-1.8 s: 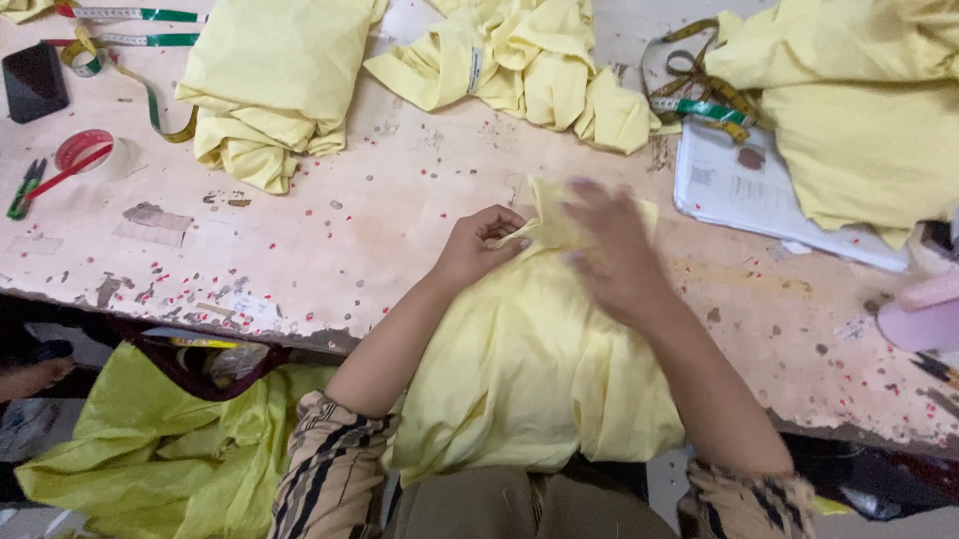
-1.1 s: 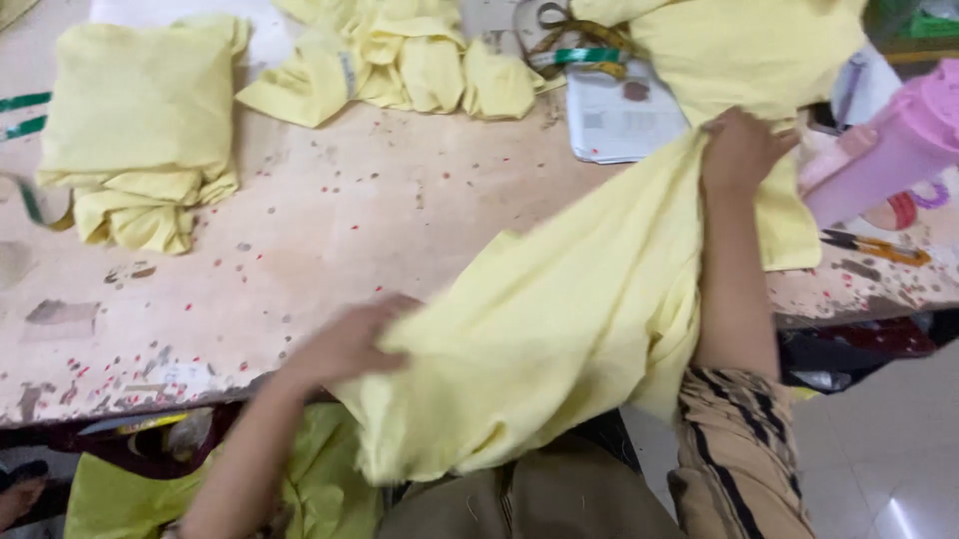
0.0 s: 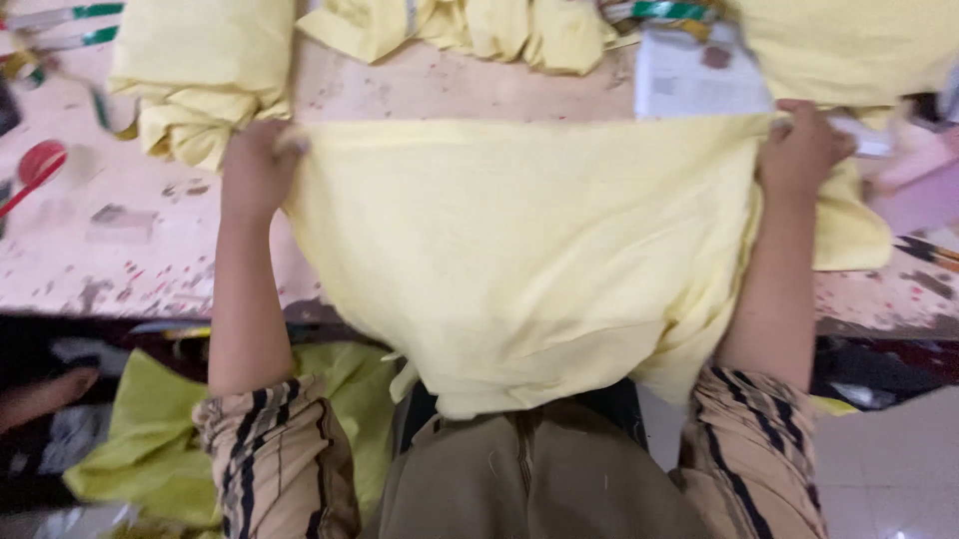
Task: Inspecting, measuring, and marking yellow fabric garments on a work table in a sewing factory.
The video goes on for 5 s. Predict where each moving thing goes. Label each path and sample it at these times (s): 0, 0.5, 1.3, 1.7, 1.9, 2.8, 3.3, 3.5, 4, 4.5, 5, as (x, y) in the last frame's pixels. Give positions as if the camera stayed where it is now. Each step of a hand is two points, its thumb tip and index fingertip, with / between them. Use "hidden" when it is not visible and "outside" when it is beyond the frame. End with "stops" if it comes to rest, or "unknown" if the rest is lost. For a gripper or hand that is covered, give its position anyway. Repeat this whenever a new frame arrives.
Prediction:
pale yellow collared shirt: (532, 255) (539, 272) (551, 261) (540, 257) (531, 257) (540, 279) (526, 253) (495, 196) (531, 211) (572, 208) (567, 195)
left hand: (303, 153)/(297, 139) (324, 178)/(312, 163) (304, 180)/(305, 159) (259, 174)/(266, 178) (236, 170)/(255, 184) (255, 246)/(271, 244) (149, 209)/(136, 203) (195, 140)/(167, 123) (443, 234)/(430, 234) (498, 301)/(491, 264) (452, 191)/(447, 199)
right hand: (786, 129)/(779, 105) (771, 131)/(782, 115) (798, 128)/(804, 114) (836, 125)/(826, 120) (844, 120)/(840, 121) (786, 156)/(759, 145) (837, 4)/outside outside outside (746, 55)/(736, 37) (733, 74)/(729, 88)

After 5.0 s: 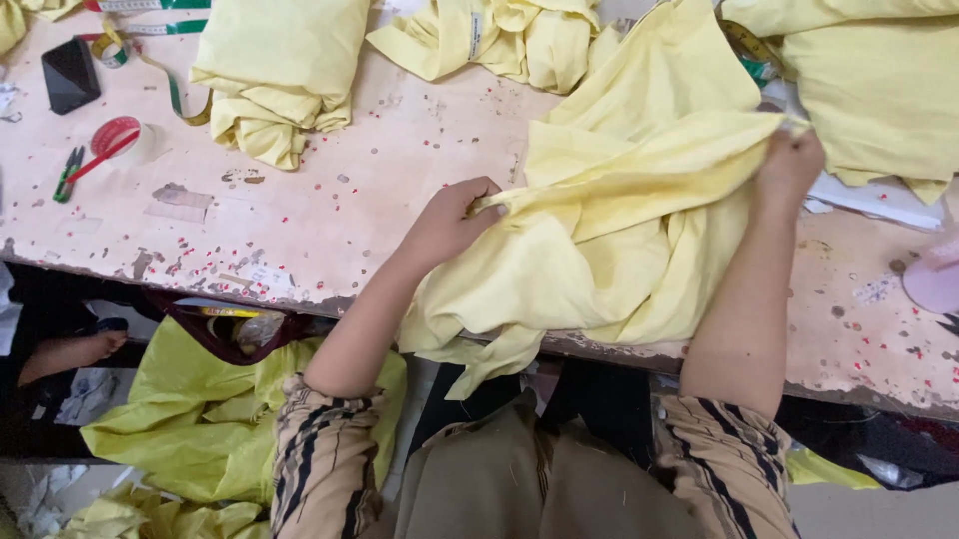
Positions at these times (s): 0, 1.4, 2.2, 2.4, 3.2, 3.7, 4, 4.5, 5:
pale yellow collared shirt: (607, 225) (598, 208) (618, 195) (606, 196) (622, 194) (524, 181) (519, 191) (527, 221) (428, 210)
left hand: (502, 208)/(495, 214) (565, 244)/(565, 216) (417, 184)/(426, 188) (404, 202)/(407, 220) (537, 264)/(517, 197) (313, 208)/(265, 155) (505, 218)/(492, 180) (458, 127)/(488, 120) (211, 3)/(234, 6)
right hand: (783, 128)/(777, 141) (593, 208)/(595, 196) (742, 130)/(731, 121) (733, 123)/(723, 126) (681, 125)/(692, 167) (768, 125)/(764, 106) (628, 144)/(659, 146) (515, 177)/(464, 109) (603, 165)/(556, 211)

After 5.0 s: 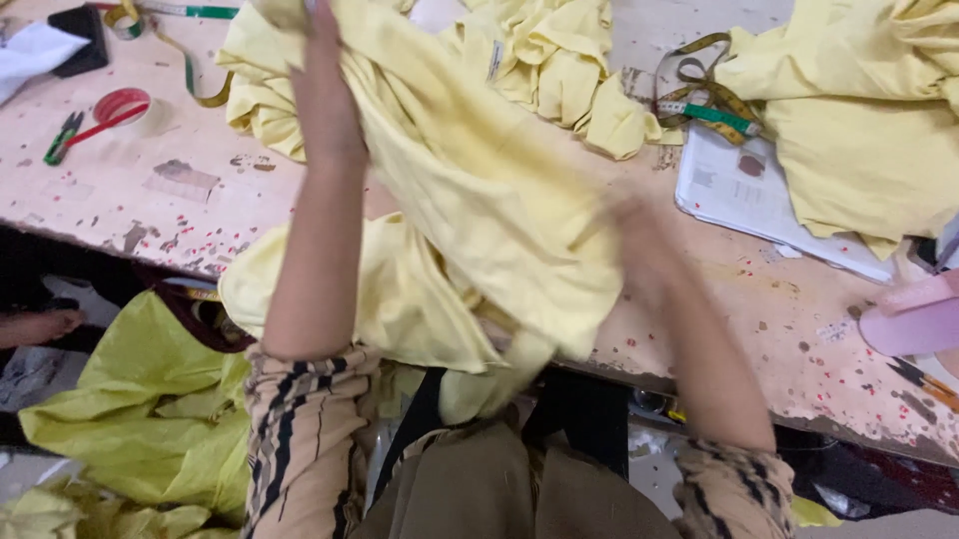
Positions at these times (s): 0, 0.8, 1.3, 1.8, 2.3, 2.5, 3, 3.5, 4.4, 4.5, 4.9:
pale yellow collared shirt: (465, 217) (527, 223) (518, 205) (572, 232) (579, 253) (568, 243) (578, 252) (566, 253) (573, 259) (568, 259) (575, 263)
left hand: (313, 2)/(310, 8) (493, 237)/(492, 203) (493, 222)/(485, 203) (555, 395)/(584, 353) (494, 246)/(456, 249) (444, 175)/(439, 194) (501, 256)/(492, 203) (493, 272)/(500, 259) (504, 302)/(504, 293) (488, 293)/(483, 271) (530, 269)/(543, 256)
right hand: (621, 196)/(573, 233) (656, 231)/(657, 207) (515, 317)/(535, 273) (677, 211)/(690, 179) (610, 208)/(598, 195) (721, 142)/(704, 152) (613, 244)/(623, 195) (622, 285)/(611, 251) (547, 275)/(551, 274) (556, 264)/(556, 271) (538, 284)/(541, 287)

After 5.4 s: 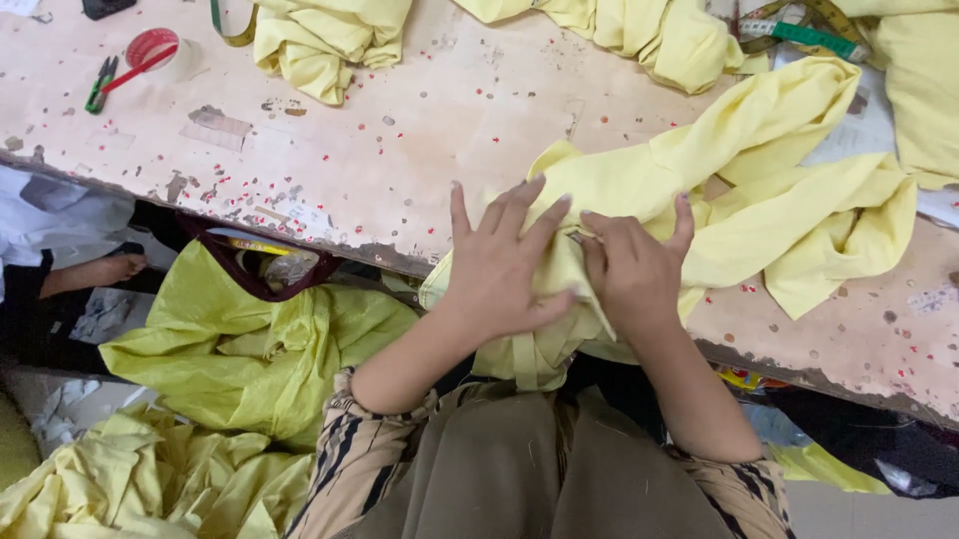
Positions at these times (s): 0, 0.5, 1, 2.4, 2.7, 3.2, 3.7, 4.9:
pale yellow collared shirt: (629, 217) (639, 229) (662, 236) (623, 227) (623, 228) (632, 235) (639, 237) (629, 235)
left hand: (570, 291)/(564, 203) (560, 269)/(554, 244) (539, 267)/(540, 263) (501, 231)/(503, 226) (509, 238)/(502, 234) (499, 252)/(499, 252) (486, 266)/(496, 262) (504, 147)/(503, 125)
right hand: (580, 231)/(590, 222) (590, 255)/(596, 254) (598, 267)/(614, 251) (650, 240)/(626, 222) (665, 240)/(656, 221) (682, 229)/(677, 236) (671, 231)/(672, 225) (650, 203)/(664, 190)

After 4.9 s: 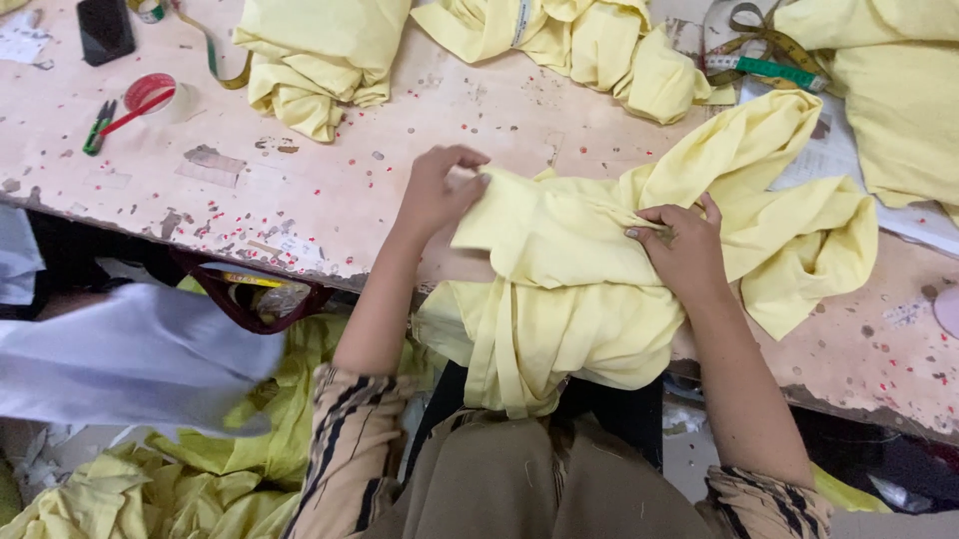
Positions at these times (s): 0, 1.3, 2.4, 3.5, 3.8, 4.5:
white collared shirt: (127, 356) (127, 356) (424, 39) (528, 28) (537, 52) (584, 83)
left hand: (486, 182)/(484, 162) (544, 246)/(568, 199) (466, 59)/(474, 55) (588, 97)/(585, 96) (562, 160)/(572, 109) (561, 169)/(568, 130)
right hand: (628, 230)/(640, 218) (634, 225)/(642, 214) (628, 225)/(635, 217) (583, 184)/(633, 99) (616, 168)/(605, 168) (723, 147)/(725, 143)

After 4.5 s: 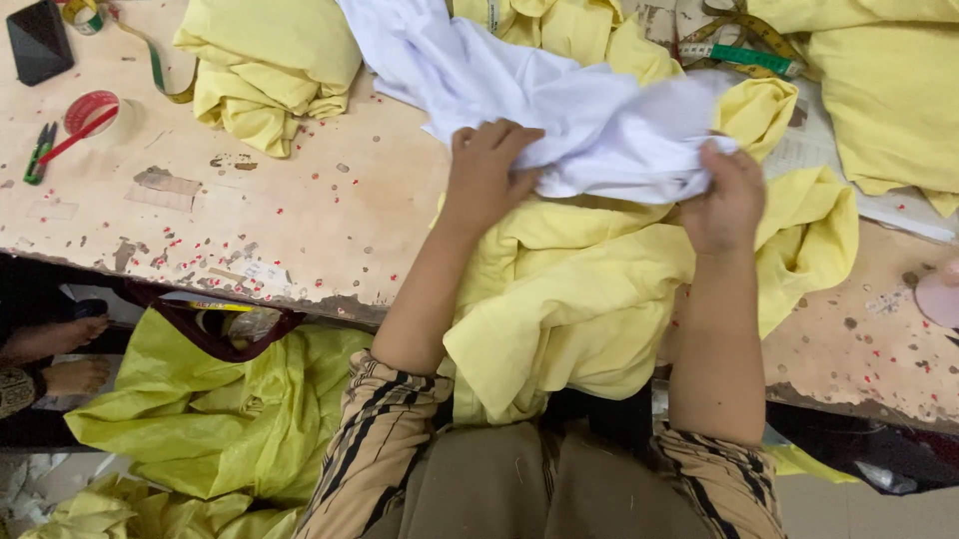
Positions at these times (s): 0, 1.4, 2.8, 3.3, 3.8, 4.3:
white collared shirt: (547, 105) (582, 135) (633, 127) (637, 122) (615, 137) (587, 143)
left hand: (535, 177)/(540, 136) (423, 111)/(446, 93) (420, 118)/(419, 77) (357, 128)/(347, 85) (369, 116)/(370, 95) (386, 111)/(394, 106)
right hand: (702, 148)/(703, 144) (857, 145)/(849, 126) (841, 180)/(866, 106) (870, 159)/(835, 186) (868, 152)/(902, 184) (816, 151)/(823, 165)

